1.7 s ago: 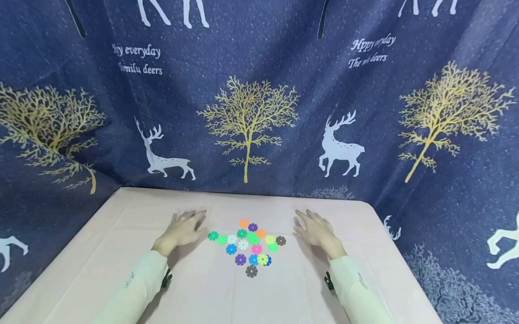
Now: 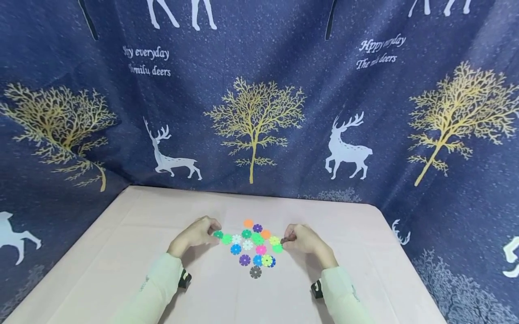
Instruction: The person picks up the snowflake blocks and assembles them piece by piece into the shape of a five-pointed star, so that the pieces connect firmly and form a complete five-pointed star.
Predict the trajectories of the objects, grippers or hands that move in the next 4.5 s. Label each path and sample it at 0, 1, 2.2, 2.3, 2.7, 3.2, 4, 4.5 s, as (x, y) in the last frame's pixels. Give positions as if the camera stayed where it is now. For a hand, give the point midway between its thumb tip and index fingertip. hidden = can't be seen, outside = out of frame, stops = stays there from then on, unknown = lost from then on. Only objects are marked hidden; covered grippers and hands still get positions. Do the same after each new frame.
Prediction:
dark green snowflake block: (218, 234) (218, 235) (228, 236) (230, 236) (236, 237) (243, 238) (250, 237) (252, 236)
brown snowflake block: (285, 240) (286, 243) (274, 237) (272, 238) (267, 238) (261, 237) (258, 235) (259, 234)
left hand: (218, 237) (217, 238) (226, 239) (228, 239) (234, 238) (240, 237) (247, 235) (251, 236)
right hand: (284, 245) (285, 245) (273, 241) (271, 242) (268, 242) (262, 241) (259, 237) (259, 237)

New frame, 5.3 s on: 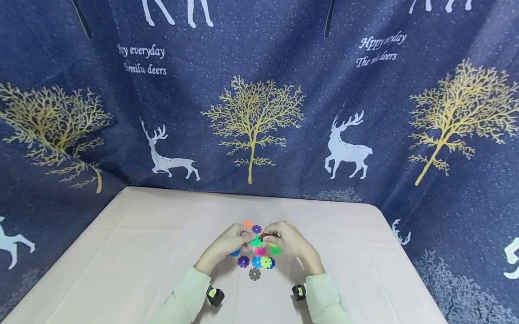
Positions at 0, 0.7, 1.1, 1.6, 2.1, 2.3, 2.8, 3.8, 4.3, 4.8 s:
yellow snowflake block: (273, 242) (273, 242) (273, 242) (273, 242) (273, 242) (273, 242) (273, 241) (272, 239) (268, 236) (263, 234)
right hand: (261, 241) (260, 239) (260, 237) (263, 237) (270, 239) (272, 241) (272, 245) (270, 245) (267, 240) (263, 238)

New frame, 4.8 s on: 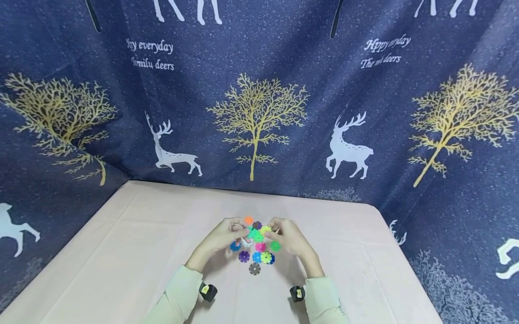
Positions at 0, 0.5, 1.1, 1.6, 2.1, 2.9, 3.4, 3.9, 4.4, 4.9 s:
dark green snowflake block: (253, 232) (252, 231) (254, 231) (255, 234) (256, 231) (263, 221) (273, 220) (284, 217) (294, 217) (300, 217)
brown snowflake block: (257, 226) (256, 225) (257, 225) (257, 227) (258, 225) (269, 214) (279, 215) (290, 211) (300, 212) (306, 213)
yellow snowflake block: (265, 230) (262, 230) (262, 231) (260, 233) (261, 229) (272, 220) (281, 218) (291, 215) (300, 216) (305, 217)
left hand: (248, 231) (248, 232) (249, 232) (251, 234) (252, 232) (246, 230) (241, 228) (239, 230) (237, 232) (232, 235)
right hand: (265, 234) (260, 234) (260, 235) (260, 238) (260, 236) (271, 224) (281, 223) (293, 219) (303, 218) (309, 218)

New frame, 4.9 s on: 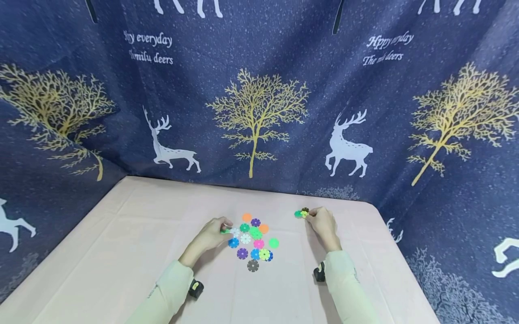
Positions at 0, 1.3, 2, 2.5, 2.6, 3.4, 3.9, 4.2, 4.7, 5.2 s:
light green snowflake block: (224, 231) (224, 231) (223, 236) (225, 238) (226, 238) (234, 239) (236, 244) (238, 244) (245, 242) (248, 242)
light green snowflake block: (274, 243) (274, 243) (274, 243) (274, 244) (274, 244) (273, 244) (270, 244) (268, 241) (261, 238) (257, 238)
left hand: (231, 232) (222, 235) (222, 240) (223, 243) (224, 243) (233, 243) (234, 245) (235, 245) (240, 245) (243, 245)
right hand: (307, 216) (296, 220) (277, 232) (272, 243) (272, 244) (271, 249) (267, 248) (264, 248) (262, 245) (257, 244)

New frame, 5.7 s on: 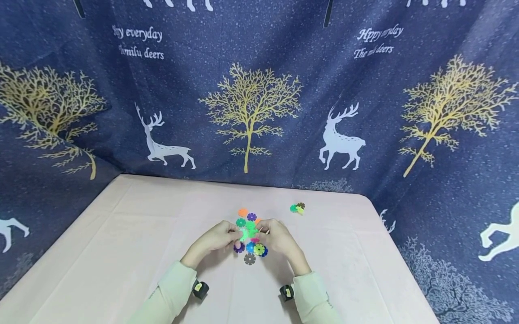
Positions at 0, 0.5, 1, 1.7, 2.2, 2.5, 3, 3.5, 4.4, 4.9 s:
yellow snowflake block: (259, 249) (259, 249) (259, 249) (259, 249) (259, 249) (259, 249) (259, 249) (259, 249) (261, 243) (256, 238)
right hand: (254, 236) (254, 236) (251, 232) (251, 230) (253, 229) (253, 239) (256, 249) (260, 251) (262, 246) (258, 242)

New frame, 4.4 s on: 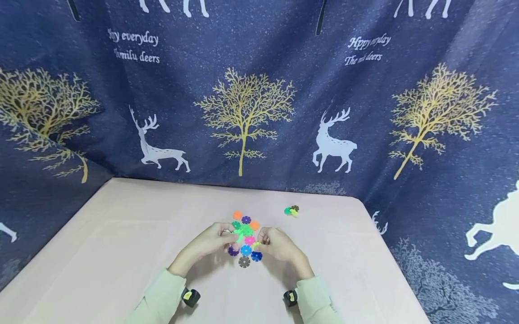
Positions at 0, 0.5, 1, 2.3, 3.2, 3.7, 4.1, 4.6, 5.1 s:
light green snowflake block: (240, 238) (241, 237) (242, 238) (242, 238) (241, 238) (242, 239) (244, 237) (249, 232) (261, 226)
light green snowflake block: (245, 232) (245, 232) (246, 232) (245, 232) (245, 232) (245, 233) (247, 232) (254, 228) (266, 221)
yellow snowflake block: (256, 245) (251, 240) (249, 239) (248, 236) (246, 236) (247, 237) (250, 236) (259, 229) (269, 224)
right hand: (257, 248) (253, 244) (251, 243) (249, 239) (248, 240) (248, 240) (250, 238) (259, 233) (269, 228)

